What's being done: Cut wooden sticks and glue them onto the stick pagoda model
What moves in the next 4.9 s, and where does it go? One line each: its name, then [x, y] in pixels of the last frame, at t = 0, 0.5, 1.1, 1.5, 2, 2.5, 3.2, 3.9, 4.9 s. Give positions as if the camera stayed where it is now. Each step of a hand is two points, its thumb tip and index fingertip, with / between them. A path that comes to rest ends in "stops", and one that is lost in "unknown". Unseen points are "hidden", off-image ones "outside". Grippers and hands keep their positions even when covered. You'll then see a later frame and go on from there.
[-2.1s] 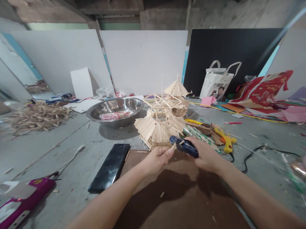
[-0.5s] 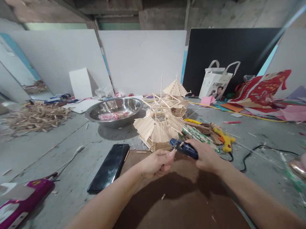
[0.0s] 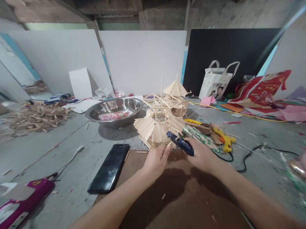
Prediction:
blue pipe cutter: [182, 144] [186, 145] [186, 147] [188, 148] [194, 156] [190, 160] [194, 167] stops
thin wooden stick: [171, 144] [175, 147] [175, 147] [176, 149] [180, 158] [177, 150] [178, 156] [176, 153] [187, 143]
wooden stick offcut: hidden hidden hidden hidden hidden hidden [184, 157] [181, 154] [181, 193]
left hand: [171, 146]/[166, 156] [174, 150]/[168, 164] [175, 150]/[168, 165] [174, 152]/[167, 164] [176, 160]/[166, 171] [176, 154]/[168, 165] [181, 160]/[173, 169] [180, 156]/[175, 164] [176, 153]/[181, 152]
right hand: [187, 153]/[182, 142] [190, 154]/[183, 140] [192, 155]/[185, 146] [200, 159]/[182, 145] [210, 166]/[187, 155] [192, 168]/[186, 154] [186, 151]/[193, 162] [194, 138]/[196, 152] [200, 130]/[199, 132]

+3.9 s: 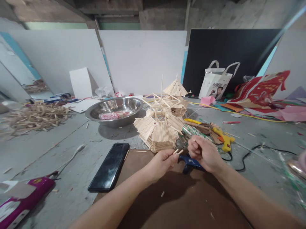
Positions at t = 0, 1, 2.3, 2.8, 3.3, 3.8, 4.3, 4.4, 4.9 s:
thin wooden stick: [175, 152] [186, 142] [156, 97] stops
wooden stick offcut: [180, 153] [180, 190] stops
left hand: [179, 155]/[174, 163] [175, 152]/[180, 151] [156, 98]/[152, 101] [156, 99]/[151, 101] [156, 98]/[152, 100] [158, 98]/[153, 102] [159, 98]/[153, 102] stops
right hand: [193, 138]/[195, 151] [199, 130]/[198, 132] [187, 147]/[185, 151] [185, 149]/[184, 153] stops

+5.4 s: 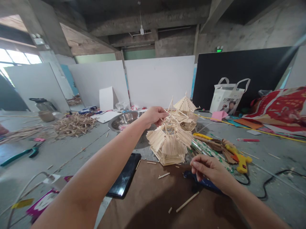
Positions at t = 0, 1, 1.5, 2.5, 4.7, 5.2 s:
yellow glue gun: [240, 158] [240, 158] [240, 158] [240, 158] [239, 151] [251, 135]
right hand: [193, 163]/[192, 167] [192, 164]/[192, 168] [191, 164]/[191, 168] [191, 164]/[191, 168] [238, 157]/[242, 153] [245, 142]/[250, 142]

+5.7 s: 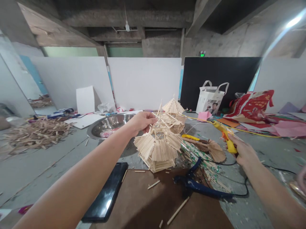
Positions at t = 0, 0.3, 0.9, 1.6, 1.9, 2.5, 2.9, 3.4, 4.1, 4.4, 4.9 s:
blue pipe cutter: [194, 184] [194, 184] [194, 184] [193, 182] [209, 155] [195, 145] [199, 151] [188, 158] [185, 160] stops
yellow glue gun: [226, 135] [219, 136] [215, 150] [218, 153] stops
thin wooden stick: [159, 118] [159, 118] [164, 136] [170, 161] [171, 162] [167, 152] [169, 154] [172, 158] [177, 164] stops
left hand: [160, 120]/[155, 123] [159, 120]/[155, 123] [165, 146]/[162, 148] [172, 162]/[173, 164] [173, 164]/[173, 166] [166, 156]/[169, 162] [169, 160]/[171, 167] [171, 165]/[173, 174] [177, 170]/[176, 181] stops
right hand: [226, 136]/[227, 137] [218, 138]/[219, 140] [215, 151]/[219, 153] [210, 189]/[202, 185] [214, 166]/[213, 159] [195, 156]/[193, 156] [198, 174]/[186, 164] [187, 170]/[184, 155] [187, 172]/[183, 157] stops

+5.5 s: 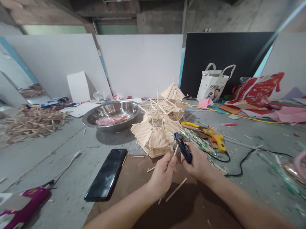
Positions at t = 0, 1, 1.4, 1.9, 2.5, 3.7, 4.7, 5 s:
blue pipe cutter: [183, 148] [183, 146] [182, 145] [184, 146] [186, 144] [203, 153] [191, 163] [190, 165]
thin wooden stick: [175, 151] [176, 150] [176, 148] [176, 152] [178, 151] [178, 175] [172, 166] [169, 168]
left hand: [176, 157]/[175, 169] [177, 157]/[177, 168] [176, 156]/[177, 165] [178, 157]/[178, 167] [179, 157]/[179, 167] [177, 183]/[179, 193] [167, 177]/[169, 174] [167, 176]/[169, 173]
right hand: [184, 158]/[181, 149] [184, 157]/[181, 149] [183, 155]/[181, 150] [184, 154]/[183, 145] [185, 152]/[182, 139] [198, 162]/[197, 157] [198, 174]/[191, 158] [195, 174]/[191, 158]

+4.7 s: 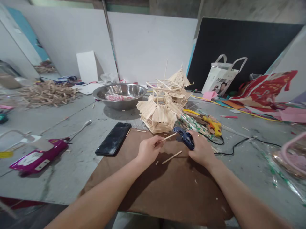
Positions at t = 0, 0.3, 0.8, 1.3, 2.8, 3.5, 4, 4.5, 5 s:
blue pipe cutter: [185, 138] [184, 139] [183, 141] [180, 144] [179, 146] [179, 143] [185, 135] [179, 142] [179, 141]
thin wooden stick: [169, 137] [166, 137] [167, 141] [171, 147] [168, 155] [172, 157] [172, 151] [171, 156] [172, 156]
left hand: [163, 143]/[165, 143] [163, 142]/[165, 142] [166, 146]/[166, 151] [172, 152]/[177, 147] [172, 154]/[173, 156] [173, 153]/[172, 156] [175, 150]/[174, 151] [174, 152]/[173, 154] [175, 153]/[174, 154]
right hand: [191, 147]/[186, 133] [187, 146]/[186, 133] [186, 147]/[185, 134] [182, 153]/[181, 138] [182, 153]/[181, 142] [182, 151]/[182, 143] [187, 145]/[186, 134] [182, 151]/[181, 138] [182, 149]/[183, 141]

